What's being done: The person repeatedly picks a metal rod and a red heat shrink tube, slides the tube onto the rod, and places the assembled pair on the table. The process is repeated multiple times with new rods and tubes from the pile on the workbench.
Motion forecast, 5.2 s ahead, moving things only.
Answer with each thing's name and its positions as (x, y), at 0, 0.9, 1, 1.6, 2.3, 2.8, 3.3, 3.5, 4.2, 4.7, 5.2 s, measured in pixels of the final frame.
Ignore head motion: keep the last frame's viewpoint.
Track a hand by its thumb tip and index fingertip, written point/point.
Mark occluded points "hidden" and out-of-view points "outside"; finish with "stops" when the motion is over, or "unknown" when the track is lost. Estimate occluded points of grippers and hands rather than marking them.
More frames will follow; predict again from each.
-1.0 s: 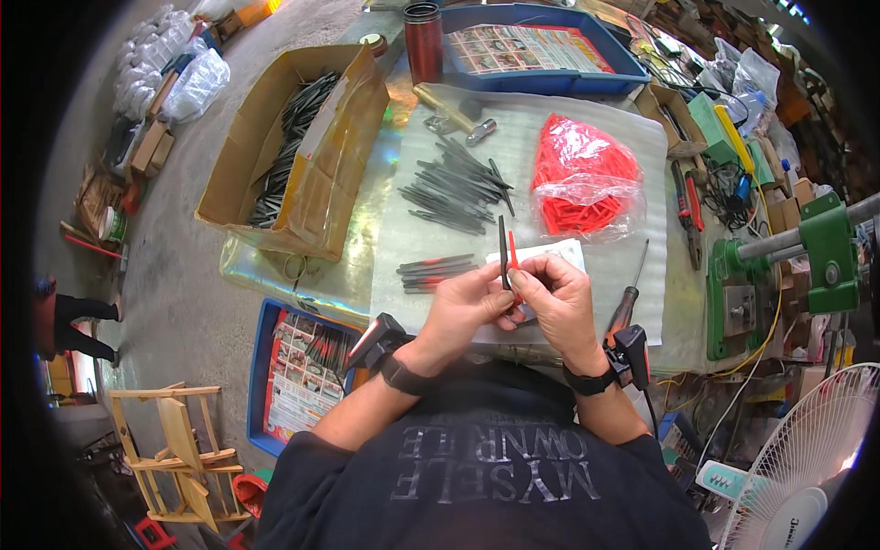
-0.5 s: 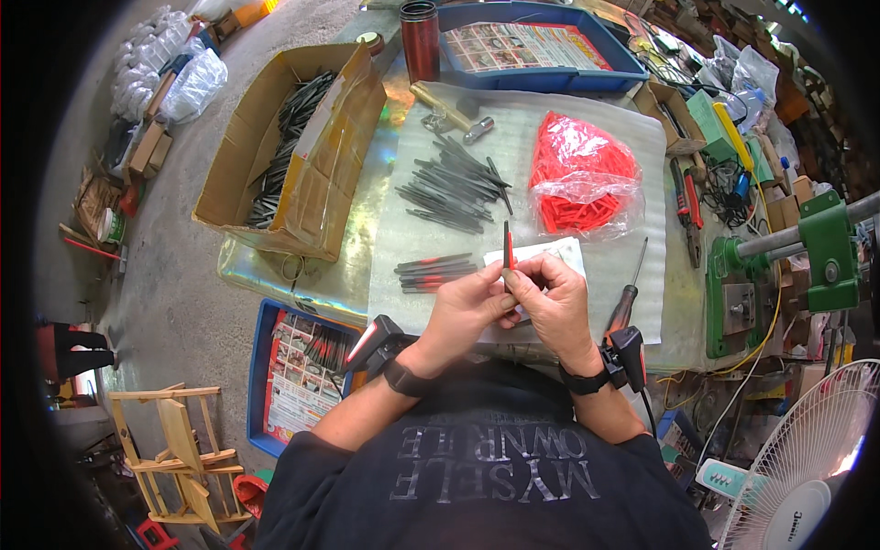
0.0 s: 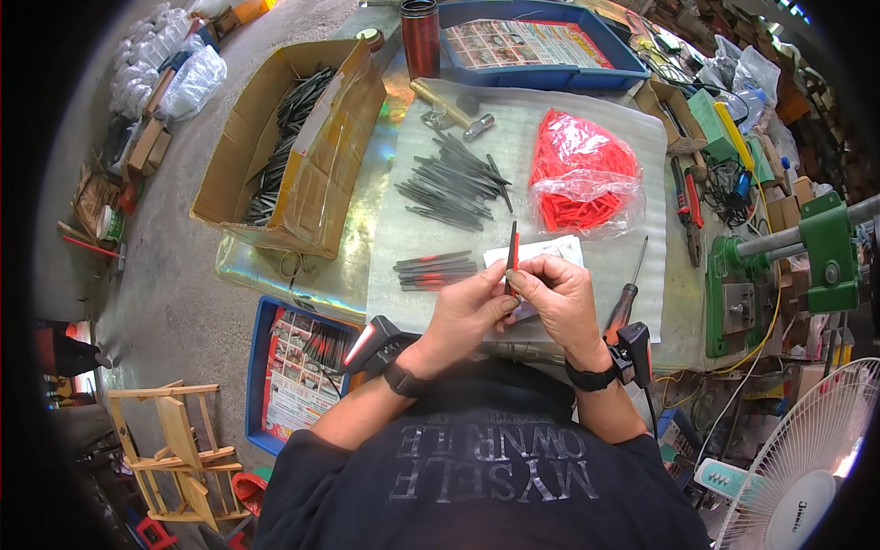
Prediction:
red heat shrink tube: (516, 253) (524, 257) (530, 257) (535, 254) (513, 248) (523, 270) stops
screwdriver with black and orange handle: (627, 300) (627, 300) (627, 300) (629, 303) (630, 305) (647, 266) (621, 246) (612, 232) (596, 239) (582, 241) (559, 242)
left hand: (511, 303)/(511, 252) (514, 309)/(510, 243) (517, 310)/(510, 241) (502, 284)/(503, 275) (472, 273)/(476, 268) (489, 278)/(490, 275) (488, 280)/(490, 277) (485, 280)/(490, 278) (489, 280)/(494, 277) (506, 275)/(504, 273) (505, 275)/(506, 269)
right hand: (513, 275)/(506, 274) (516, 280)/(507, 268) (521, 277)/(514, 267) (593, 256)/(592, 242) (631, 287)/(651, 268) (663, 264)/(666, 234) (593, 218)/(604, 218) (573, 214)/(588, 219) (558, 223)/(572, 229) (545, 229)/(558, 236) (515, 234)/(534, 233)

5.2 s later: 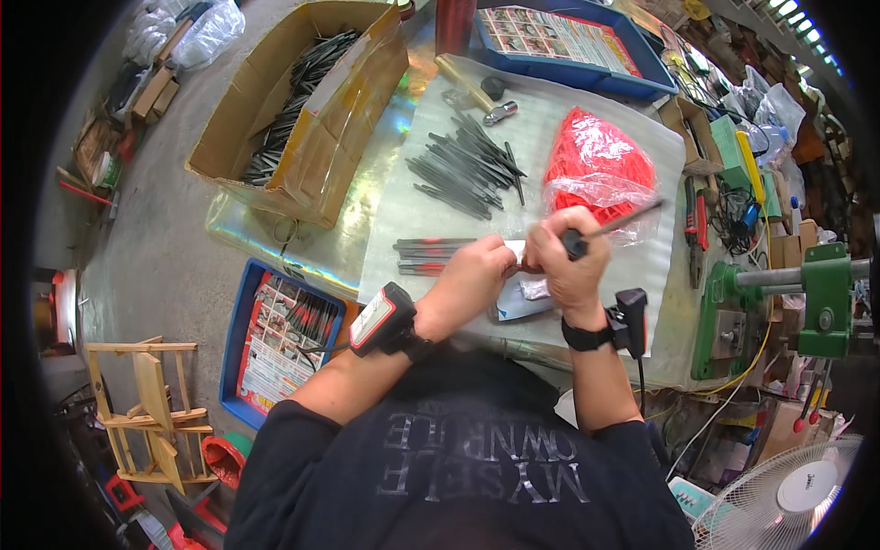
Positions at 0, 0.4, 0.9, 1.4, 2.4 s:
black metal rod: (518, 268) (520, 267) (486, 245) (435, 242) (440, 241)
red heat shrink tube: (523, 268) (523, 267) (500, 245) (435, 242) (437, 241)
screwdriver with black and orange handle: (573, 245) (582, 246) (628, 265) (644, 302) (628, 308)
left hand: (508, 268)/(510, 263) (510, 266)/(509, 267) (459, 250)/(458, 248) (405, 239)/(404, 234) (410, 215)/(408, 210)
right hand: (528, 229)/(548, 231) (535, 231)/(554, 233) (609, 244)/(614, 250) (644, 290)/(647, 276) (651, 295)/(662, 285)

